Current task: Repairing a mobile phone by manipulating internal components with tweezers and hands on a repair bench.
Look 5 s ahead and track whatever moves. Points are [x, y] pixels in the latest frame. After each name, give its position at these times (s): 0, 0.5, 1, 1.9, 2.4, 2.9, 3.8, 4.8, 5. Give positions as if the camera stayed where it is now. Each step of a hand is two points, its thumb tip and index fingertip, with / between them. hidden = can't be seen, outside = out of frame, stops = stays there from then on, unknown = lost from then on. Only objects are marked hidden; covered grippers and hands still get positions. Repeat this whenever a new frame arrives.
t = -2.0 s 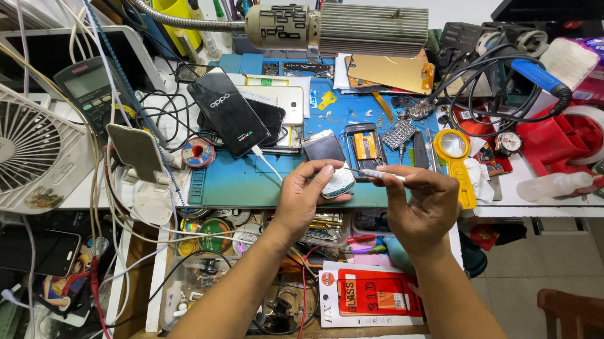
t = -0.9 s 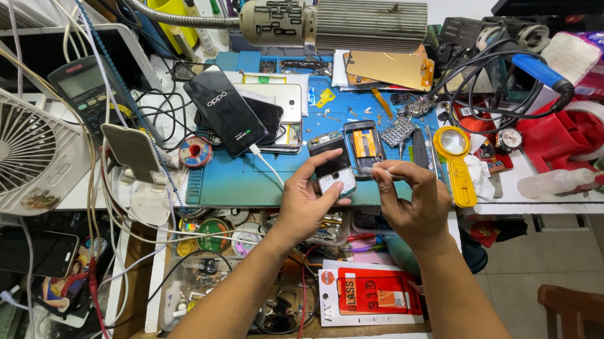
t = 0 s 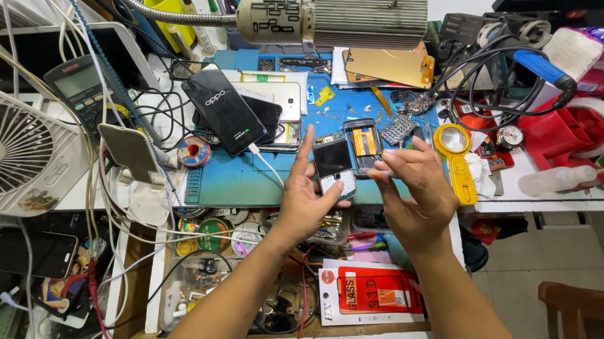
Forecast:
silver precision screwdriver: [382, 167] [381, 166] [383, 167] [383, 165] [383, 163] [385, 164] [388, 145] [378, 145] [378, 156]
left hand: [344, 186]/[310, 129] [343, 186]/[305, 129] [342, 185]/[302, 128] [342, 184]/[299, 128] [340, 181]/[295, 127] [341, 182]/[295, 127] [342, 186]/[298, 130] [344, 188]/[304, 131] [346, 184]/[333, 139]
right hand: [373, 170]/[385, 158] [388, 165]/[394, 139] [378, 163]/[395, 144] [378, 165]/[386, 149] [382, 164]/[387, 150] [379, 165]/[387, 144] [378, 156]/[377, 160] [374, 157]/[375, 158] [371, 156]/[372, 154]

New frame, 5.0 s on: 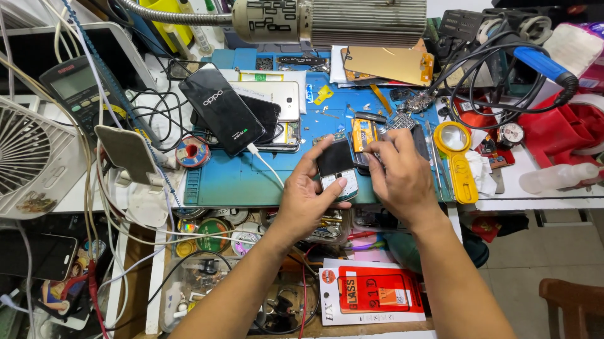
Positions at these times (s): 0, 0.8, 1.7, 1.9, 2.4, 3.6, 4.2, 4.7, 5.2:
silver precision screwdriver: [376, 153] [393, 164] [382, 169] [383, 169] [386, 171] [362, 178] [358, 180] stops
left hand: [344, 181]/[331, 136] [335, 169]/[342, 174] [334, 168]/[339, 174] [333, 169]/[340, 175] [328, 168]/[341, 170] [338, 189]/[317, 127] [334, 182]/[316, 129] [334, 183]/[314, 127] [334, 182]/[314, 124]
right hand: [369, 154]/[370, 151] [394, 164]/[392, 147] [387, 172]/[420, 138] [388, 172]/[421, 138] [391, 174]/[423, 141] [358, 181]/[378, 151] [349, 179]/[356, 171] [357, 177]/[358, 157] [346, 184]/[356, 171]

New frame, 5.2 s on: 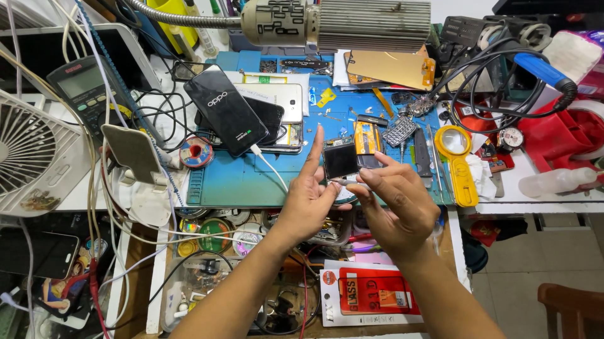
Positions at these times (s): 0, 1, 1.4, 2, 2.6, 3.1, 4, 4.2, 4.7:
opened phone with dark screen and white keypad board: [341, 169] [340, 169] [339, 169] [335, 165] [323, 158] [321, 158] [316, 158] [317, 155] [324, 158]
silver precision screwdriver: [362, 184] [361, 178] [359, 174] [430, 158] [404, 171] stops
purple and green toothbrush: [368, 249] [368, 249] [368, 249] [368, 249] [368, 249] [360, 255] [373, 193] [366, 200] [376, 213]
left hand: [338, 184]/[319, 127] [339, 183]/[313, 128] [338, 181]/[311, 129] [336, 179]/[306, 136] [326, 169]/[312, 140] [327, 171]/[316, 137] [325, 166]/[324, 152] [327, 166]/[326, 151] [328, 170]/[329, 147]
right hand: [351, 186]/[360, 174] [357, 179]/[369, 149] [352, 181]/[360, 158] [423, 153]/[431, 149] [375, 237]/[370, 240] [371, 258]/[373, 251] [380, 201]/[368, 182] [372, 208]/[360, 189] [379, 208]/[366, 197]

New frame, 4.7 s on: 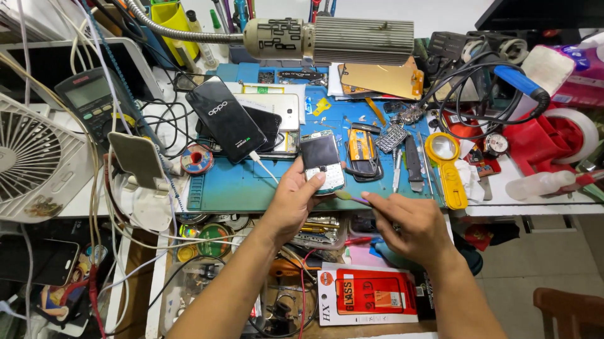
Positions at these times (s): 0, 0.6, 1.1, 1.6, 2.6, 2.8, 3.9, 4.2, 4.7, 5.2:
purple and green toothbrush: [372, 205] [379, 196] [380, 211] [352, 198] [367, 194] [366, 194] [368, 194] [382, 178] [356, 202] [379, 187]
left hand: [326, 173]/[327, 151] [334, 182]/[334, 148] [328, 177]/[328, 155] [297, 164]/[318, 153] [296, 164]/[311, 151] [295, 163]/[310, 150] [306, 168]/[317, 153] [307, 168]/[320, 151] [300, 166]/[312, 152] [297, 163]/[312, 150]
right hand: [375, 209]/[362, 198] [384, 203]/[369, 191] [383, 214]/[365, 205] [357, 204]/[345, 189] [371, 203]/[359, 185] [366, 206]/[353, 188] [369, 201]/[359, 186] [385, 186]/[375, 169] [359, 209]/[348, 194] [381, 197]/[371, 181]

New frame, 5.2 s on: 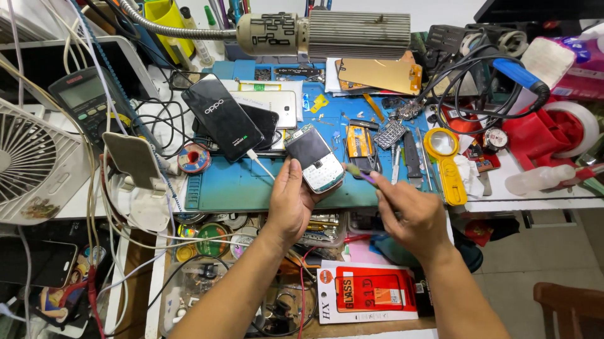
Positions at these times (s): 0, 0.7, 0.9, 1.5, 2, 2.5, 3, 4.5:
opened phone with dark screen and white keypad board: [314, 159] [344, 184] [345, 185] [325, 172] [343, 188] [328, 176] [329, 172] [340, 190]
purple and green toothbrush: [377, 184] [397, 171] [399, 168] [419, 155] [424, 150] [430, 164] stops
small phone button strip: hidden hidden hidden hidden hidden [375, 159] [372, 162] [348, 167]
left hand: [295, 161]/[309, 147] [356, 202]/[354, 173] [357, 202]/[356, 171] [342, 185]/[334, 163] [353, 206]/[351, 165] [343, 190]/[337, 162] [343, 187]/[335, 158] [348, 195]/[339, 154]
right hand: [379, 194]/[369, 178] [402, 182]/[392, 164] [404, 176]/[394, 159] [425, 168]/[424, 146] [415, 154]/[409, 147] [377, 163]/[376, 161] [368, 161]/[375, 161] [367, 170]/[358, 171]

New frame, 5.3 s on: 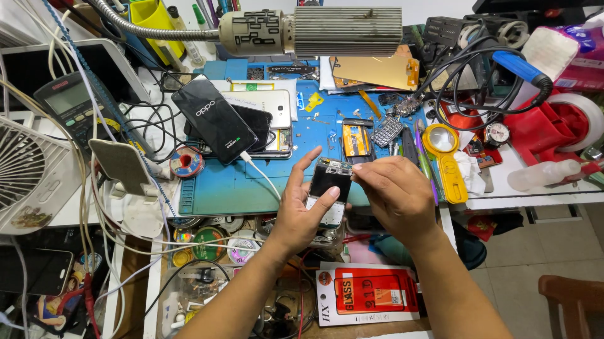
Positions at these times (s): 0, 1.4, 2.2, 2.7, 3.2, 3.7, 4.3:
left hand: [336, 191]/[323, 150] [315, 176]/[330, 169] [315, 181]/[328, 154] [313, 178]/[325, 151] [315, 180]/[325, 154] [322, 182]/[335, 170] [331, 182]/[338, 181]

